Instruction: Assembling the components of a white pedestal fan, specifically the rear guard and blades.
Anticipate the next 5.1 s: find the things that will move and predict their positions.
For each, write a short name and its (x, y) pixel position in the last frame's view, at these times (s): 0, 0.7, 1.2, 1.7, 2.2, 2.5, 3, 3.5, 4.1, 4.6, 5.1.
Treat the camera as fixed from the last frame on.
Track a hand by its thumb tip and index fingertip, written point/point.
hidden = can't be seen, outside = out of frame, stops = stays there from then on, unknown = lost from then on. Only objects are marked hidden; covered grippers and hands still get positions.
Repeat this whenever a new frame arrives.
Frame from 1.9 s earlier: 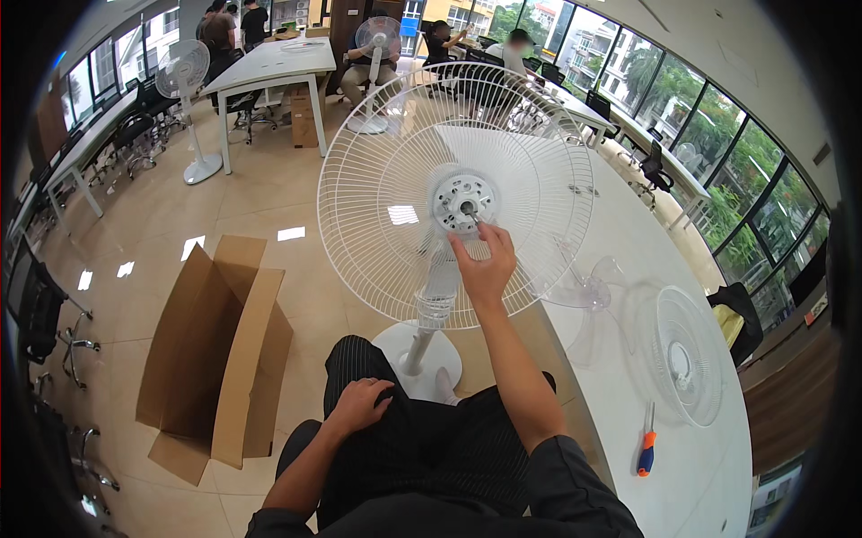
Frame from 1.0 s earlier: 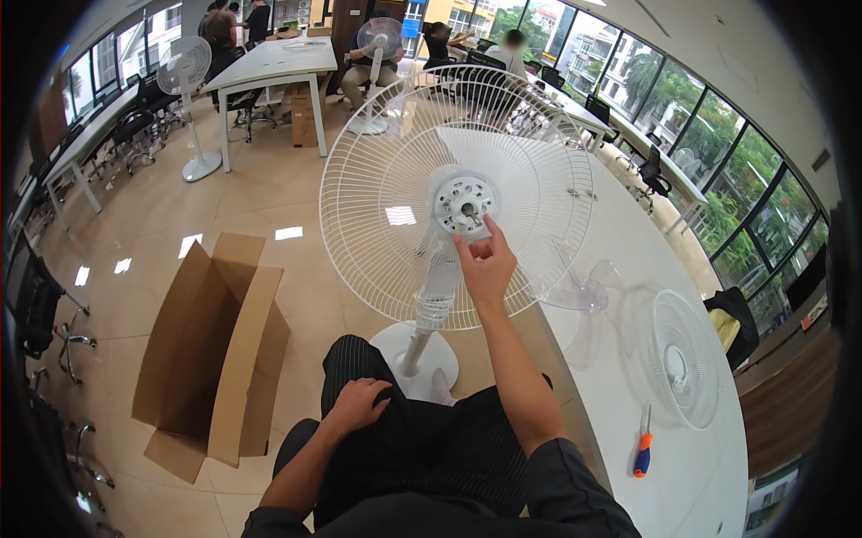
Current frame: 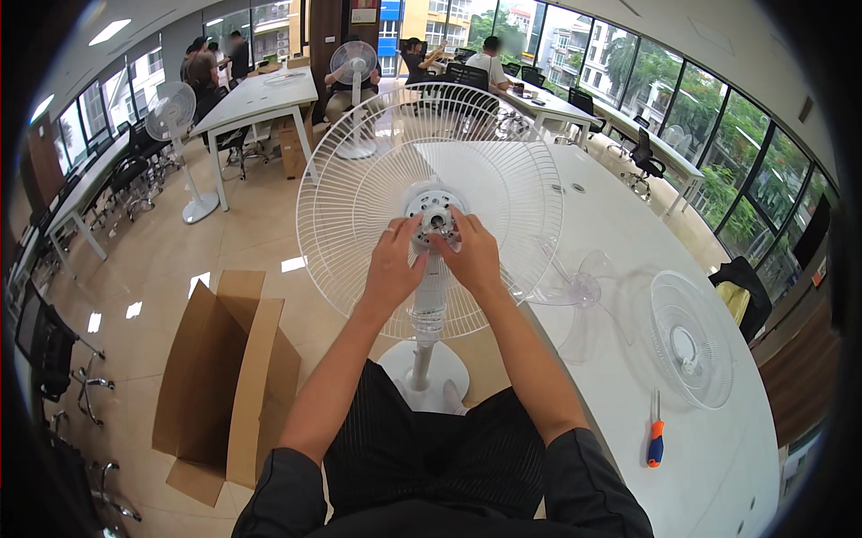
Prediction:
left hand: (423, 255)/(420, 220) (432, 236)/(446, 204) (428, 240)/(444, 207) (430, 243)/(446, 209) (439, 240)/(448, 202) (435, 241)/(443, 203) (433, 242)/(446, 211) (437, 246)/(455, 209) (435, 244)/(444, 204) (437, 242)/(438, 201) (433, 243)/(445, 203)
right hand: (437, 235)/(456, 206) (447, 247)/(459, 216) (443, 249)/(451, 222) (441, 249)/(451, 219) (450, 253)/(459, 227) (446, 245)/(452, 217) (446, 250)/(454, 221) (449, 257)/(457, 234) (442, 257)/(453, 226) (445, 252)/(452, 225) (448, 256)/(460, 225)

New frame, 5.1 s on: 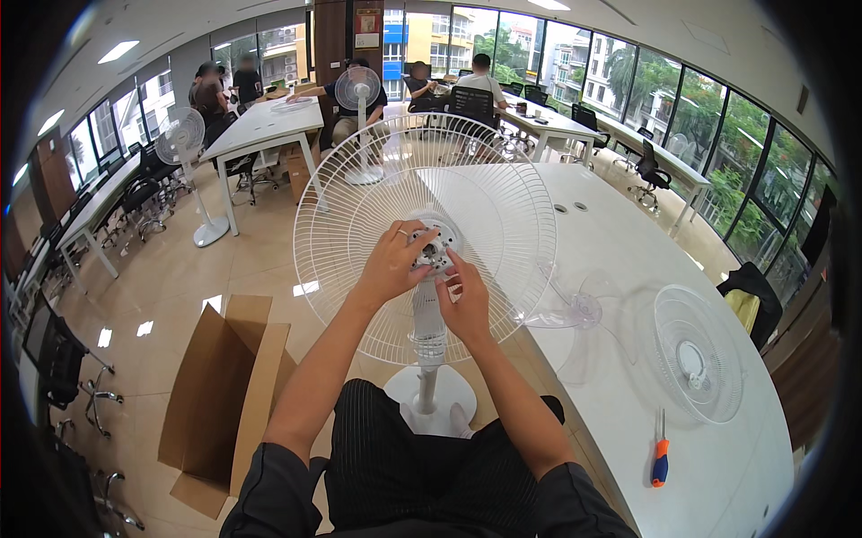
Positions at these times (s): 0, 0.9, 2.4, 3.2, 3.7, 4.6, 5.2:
left hand: (427, 270)/(436, 231) (424, 278)/(429, 227) (420, 271)/(419, 239) (428, 276)/(426, 229) (428, 273)/(423, 240) (424, 269)/(427, 237) (431, 272)/(438, 235)
right hand: (442, 283)/(453, 252) (436, 287)/(445, 267) (434, 270)/(443, 245) (434, 288)/(439, 268) (437, 278)/(449, 257) stops

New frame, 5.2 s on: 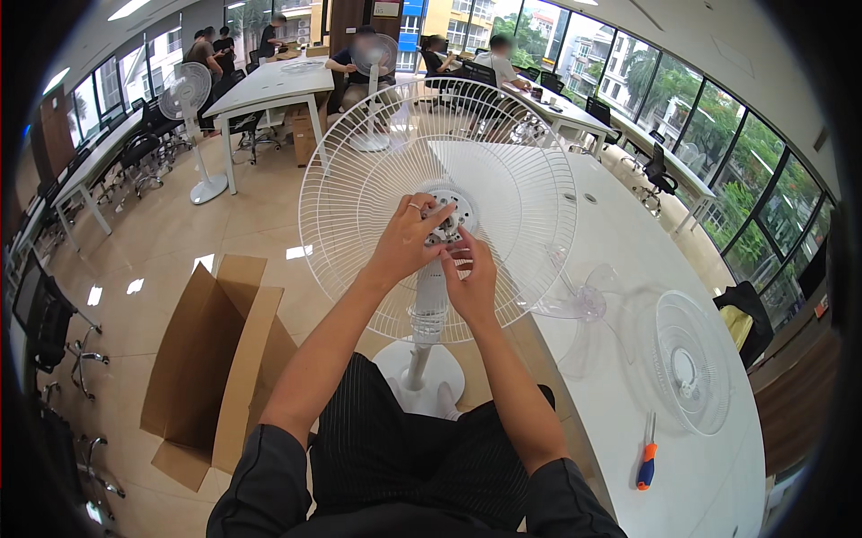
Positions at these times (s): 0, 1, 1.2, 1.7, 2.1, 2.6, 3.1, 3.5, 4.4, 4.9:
left hand: (442, 247)/(454, 209) (436, 251)/(454, 206) (435, 252)/(448, 199) (425, 258)/(427, 202) (431, 265)/(426, 213) (459, 240)/(433, 206) (439, 236)/(453, 204) (455, 234)/(445, 203) (454, 229)/(444, 201) (443, 238)/(454, 206)
right hand: (445, 257)/(460, 227) (441, 257)/(454, 233) (445, 257)/(456, 240) (444, 254)/(460, 237) (446, 255)/(458, 256) (451, 343)/(459, 361) (439, 428)/(447, 423) (434, 434)/(444, 422) stops

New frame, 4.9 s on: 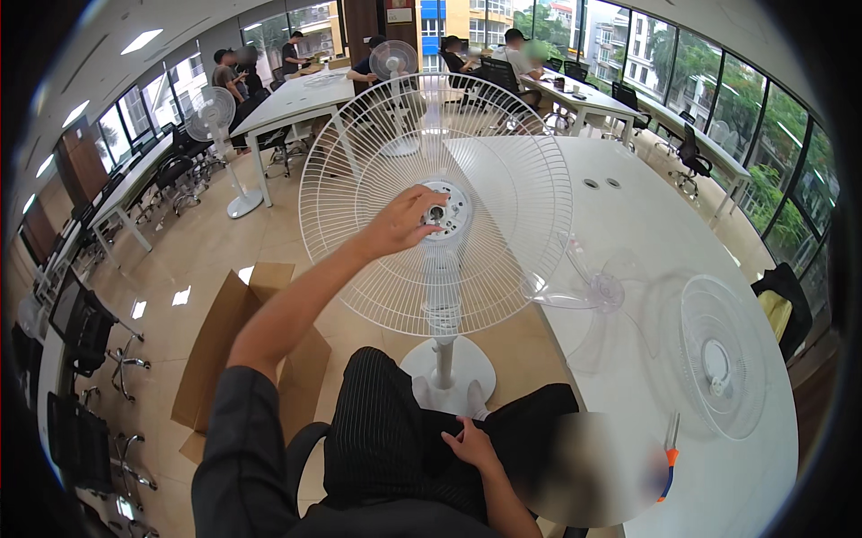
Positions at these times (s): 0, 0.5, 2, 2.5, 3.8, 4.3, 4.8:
clear plastic fan blade: (605, 292) (605, 292) (605, 292) (605, 292) (416, 244) (427, 240) (437, 222)
left hand: (438, 231)/(443, 199) (439, 220)/(413, 200) (397, 270)/(386, 233) (358, 338)/(344, 320) (326, 325)/(316, 306) (406, 273)/(394, 262) (426, 252)/(418, 245)
right hand: (444, 436)/(462, 419) (440, 434)/(458, 418) (596, 368)/(603, 365) (635, 322)/(631, 335) (493, 311)/(490, 313) (502, 304)/(498, 306) (499, 278)/(497, 280)

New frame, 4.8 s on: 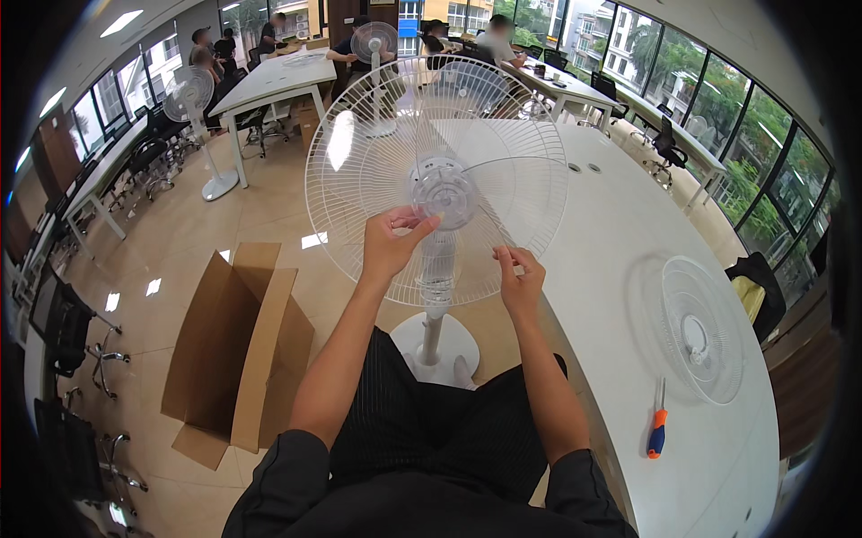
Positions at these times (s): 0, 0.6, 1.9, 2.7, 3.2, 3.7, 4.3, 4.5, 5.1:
white blade cap: (695, 351) (695, 351) (473, 309) (434, 228) (449, 197) (452, 203) (449, 198) stops
left hand: (437, 222)/(426, 216) (432, 211)/(419, 209) (456, 312)/(479, 306) (431, 224)/(422, 224) (446, 216)/(443, 195) (447, 221)/(452, 201) (452, 211)/(447, 192) (448, 216)/(450, 196) (448, 217)/(438, 192)
right hand: (502, 249)/(499, 251) (509, 242)/(517, 230) (470, 323)/(468, 291) (438, 249)/(446, 225) (505, 238)/(515, 222) (546, 240)/(553, 227) unknown

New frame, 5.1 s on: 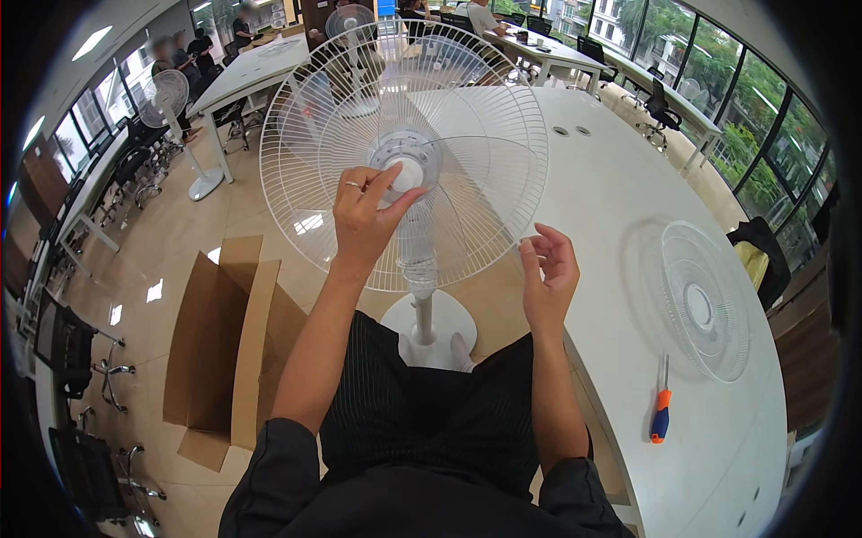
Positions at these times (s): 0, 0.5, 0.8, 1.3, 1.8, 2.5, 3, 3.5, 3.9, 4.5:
left hand: (413, 194)/(397, 168) (417, 216)/(395, 201) (419, 233)/(399, 205) (414, 194)/(412, 168) (415, 186)/(394, 170) (414, 166)/(392, 184) (413, 161)/(397, 180) (403, 159)/(393, 186) (403, 159)/(387, 189) (395, 156)/(384, 183)

